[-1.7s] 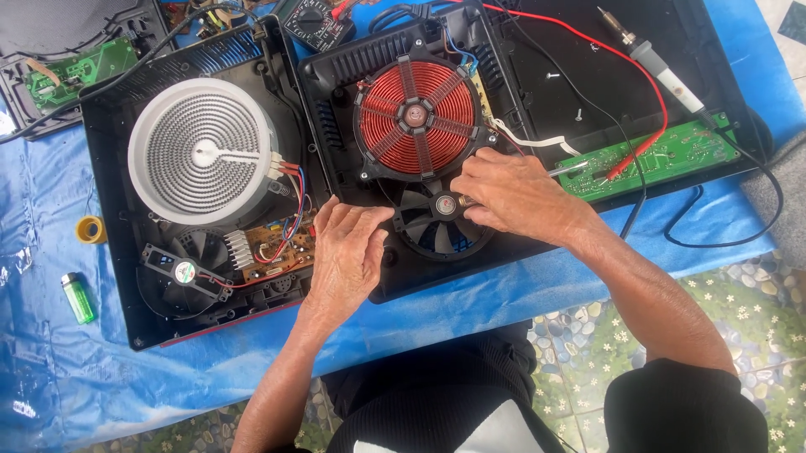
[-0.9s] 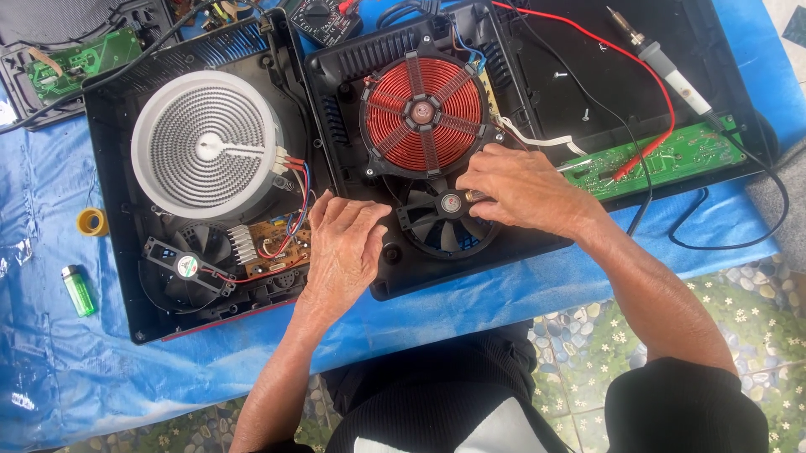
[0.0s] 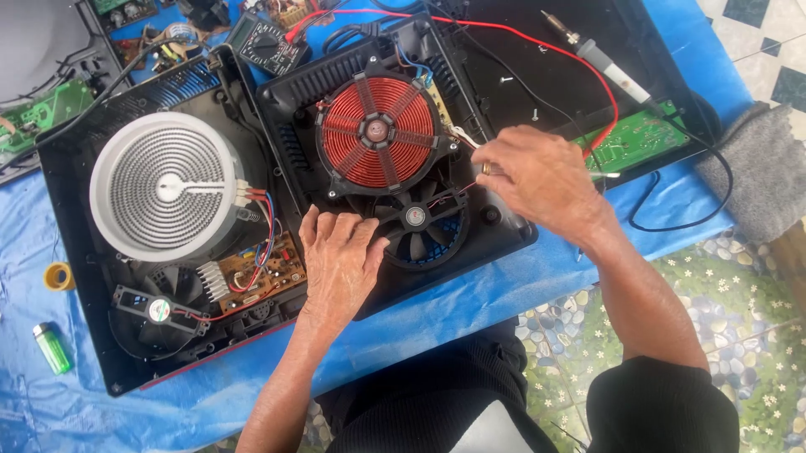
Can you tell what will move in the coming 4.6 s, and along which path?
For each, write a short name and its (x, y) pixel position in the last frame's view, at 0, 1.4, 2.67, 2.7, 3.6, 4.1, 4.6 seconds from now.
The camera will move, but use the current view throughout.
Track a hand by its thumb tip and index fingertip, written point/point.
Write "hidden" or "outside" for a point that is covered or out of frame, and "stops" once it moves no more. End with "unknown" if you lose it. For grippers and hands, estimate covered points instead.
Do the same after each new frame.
clear-handled tester screwdriver: (594, 175) (554, 231) (548, 231) (549, 230) (559, 187) stops
left hand: (385, 239)/(374, 224) (399, 238)/(386, 221) (403, 236)/(390, 215) (403, 235)/(391, 215) (405, 234)/(404, 209) stops
right hand: (474, 174)/(480, 167) (479, 239)/(465, 197) (457, 215)/(450, 193) (458, 215)/(451, 194) (467, 171)/(463, 177) (472, 171)/(468, 178) (477, 175)/(474, 185)

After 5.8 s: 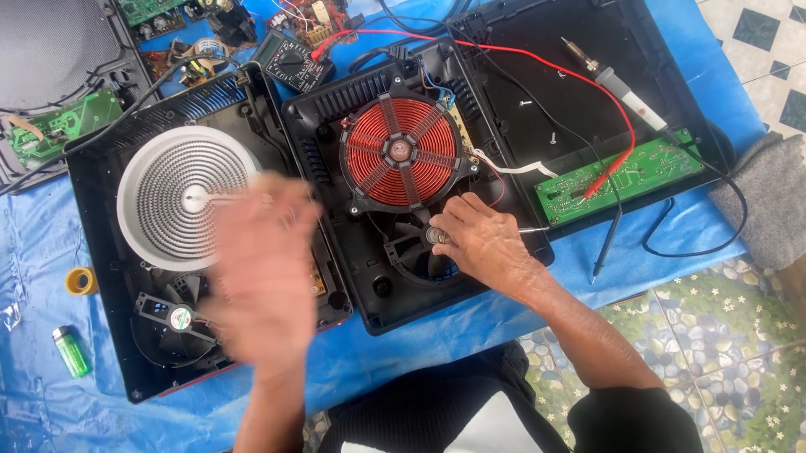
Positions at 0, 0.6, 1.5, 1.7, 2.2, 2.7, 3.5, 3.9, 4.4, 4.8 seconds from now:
clear-handled tester screwdriver: (524, 230) (528, 239) (537, 228) (539, 228) (540, 228) (543, 230) (625, 281) (648, 255) (670, 231) (688, 213)
red multimeter probe with lead: (596, 186) (596, 186) (596, 186) (596, 186) (596, 186) (596, 186) (596, 186) (596, 186) (615, 171) (637, 164)
left hand: (203, 309)/(235, 193) (414, 267)/(407, 241) (411, 258)/(404, 248) (411, 259)/(402, 247) (409, 255)/(400, 241) (422, 269)/(407, 233) (384, 307)/(378, 291) (398, 313)/(389, 293) (432, 320)/(429, 300) (431, 320)/(425, 302)
right hand: (432, 250)/(438, 223) (443, 250)/(437, 226) (446, 249)/(435, 222) (443, 247)/(435, 219) (445, 245)/(438, 224) (433, 237)/(427, 219) (714, 297)/(663, 266) (731, 232)/(715, 242) (593, 198)/(582, 190) (607, 192)/(587, 193)

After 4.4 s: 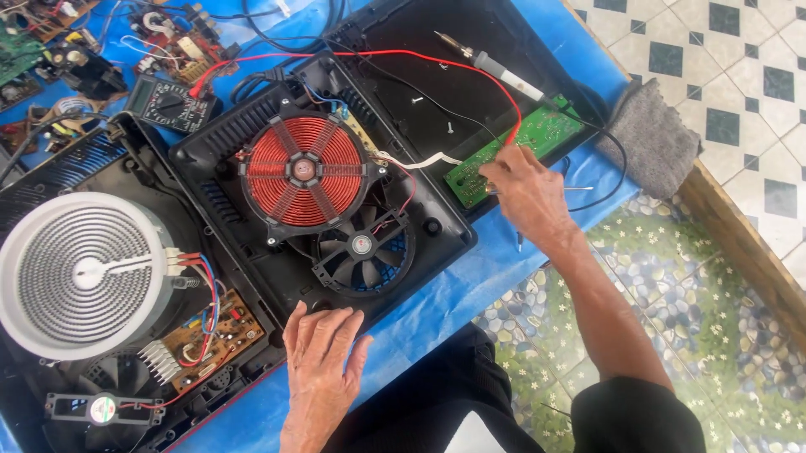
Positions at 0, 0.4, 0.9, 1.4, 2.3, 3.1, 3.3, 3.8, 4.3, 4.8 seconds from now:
clear-handled tester screwdriver: (569, 189) (573, 171) hidden hidden (512, 212) (480, 116) (488, 106) (469, 99) stops
red multimeter probe with lead: (508, 146) (524, 135) (498, 143) (469, 152) (475, 145) stops
white and grey soldering iron: (496, 69) (496, 69) (496, 69) (496, 69) (496, 69) (496, 69) (496, 69) (496, 69) (514, 56) (510, 56)
left hand: (370, 333)/(361, 314) (367, 334)/(356, 318) (348, 341)/(334, 332) (199, 359)/(161, 350) (242, 434)/(208, 349) (291, 365)/(270, 335) (296, 361)/(276, 333) (298, 361)/(278, 334) (301, 360)/(281, 334) (331, 343)/(309, 310)
right hand: (496, 175)/(485, 170) (506, 167)/(489, 172) (490, 148)/(491, 157) (473, 120)/(468, 138) (508, 207)/(499, 204) (494, 136)/(476, 133) (506, 123)/(489, 117) (510, 78)/(506, 76) (523, 71)/(532, 72) (522, 96)/(525, 111)

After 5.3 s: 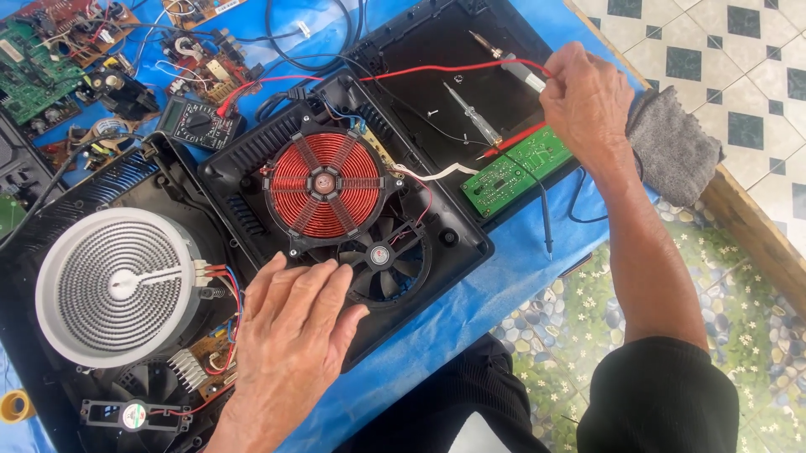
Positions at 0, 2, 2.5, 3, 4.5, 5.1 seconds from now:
red multimeter probe with lead: (514, 140) hidden hidden hidden (192, 405) (205, 414)
black multimeter probe with lead: (547, 224) hidden hidden hidden (302, 314) (306, 299)

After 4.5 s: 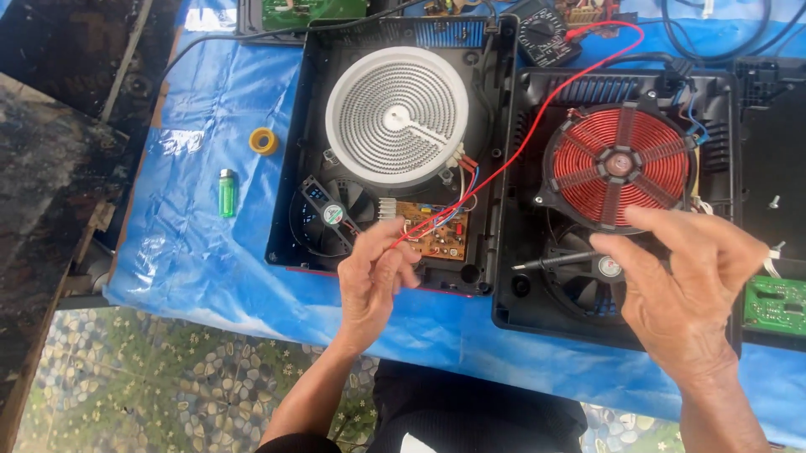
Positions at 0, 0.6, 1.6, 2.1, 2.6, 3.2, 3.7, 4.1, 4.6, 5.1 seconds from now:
red multimeter probe with lead: (393, 244) (404, 259) (473, 240) (446, 221) (454, 215) (341, 183) (349, 207) (387, 211) (436, 193) (434, 190)
black multimeter probe with lead: (560, 260) (568, 251) (505, 232) (474, 202) (516, 219) (518, 179) (495, 163) (496, 164) (497, 165) (503, 164)
left hand: (395, 252)/(404, 227) (389, 262)/(416, 245) (494, 257)/(483, 224) (475, 222)/(468, 209) (441, 233)/(459, 204) (357, 186)/(352, 174) (354, 205)/(355, 198) (387, 211)/(390, 205) (439, 197)/(441, 185) (436, 192)/(439, 182)
right hand: (621, 233)/(591, 237) (625, 232)/(611, 221) (507, 234)/(537, 212) (526, 232)/(576, 227) (510, 224)/(495, 202) (504, 183)/(503, 178) (487, 163)/(484, 160) stops

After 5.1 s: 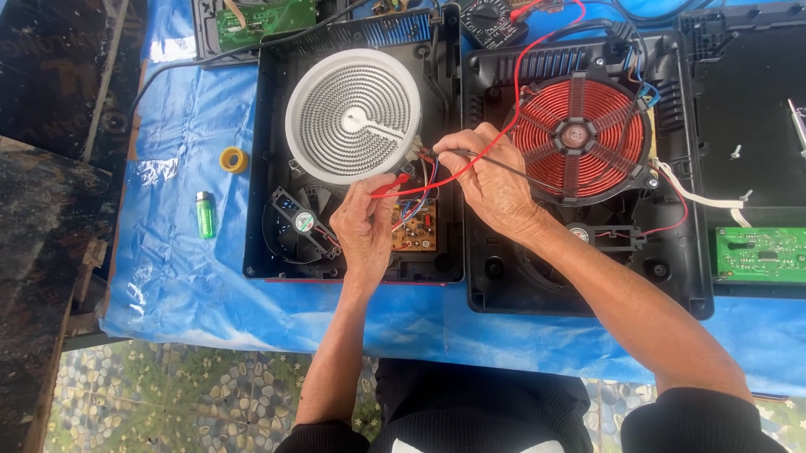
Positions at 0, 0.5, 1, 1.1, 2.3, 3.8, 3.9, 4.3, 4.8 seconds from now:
red multimeter probe with lead: (390, 186) (402, 180) (411, 164) (410, 165) (421, 168) (426, 160) (426, 159) (426, 157) (433, 182)
black multimeter probe with lead: (455, 152) (457, 153) (462, 151) (462, 151) (452, 166) (445, 171) (445, 171) (444, 163) (450, 184)
left hand: (393, 188)/(394, 178) (407, 180)/(410, 170) (409, 166)/(415, 159) (410, 167)/(416, 160) (434, 184)/(430, 170) (195, 213)/(144, 190) (34, 247)/(67, 257) (335, 384)/(326, 392) (116, 363)/(104, 363)
right hand: (442, 153)/(439, 149) (442, 153)/(440, 149) (446, 154)/(444, 152) (447, 152)/(445, 151) (437, 166)/(435, 163) (435, 173)/(434, 169) (437, 171)/(437, 170) (431, 165)/(433, 158) (432, 184)/(435, 175)

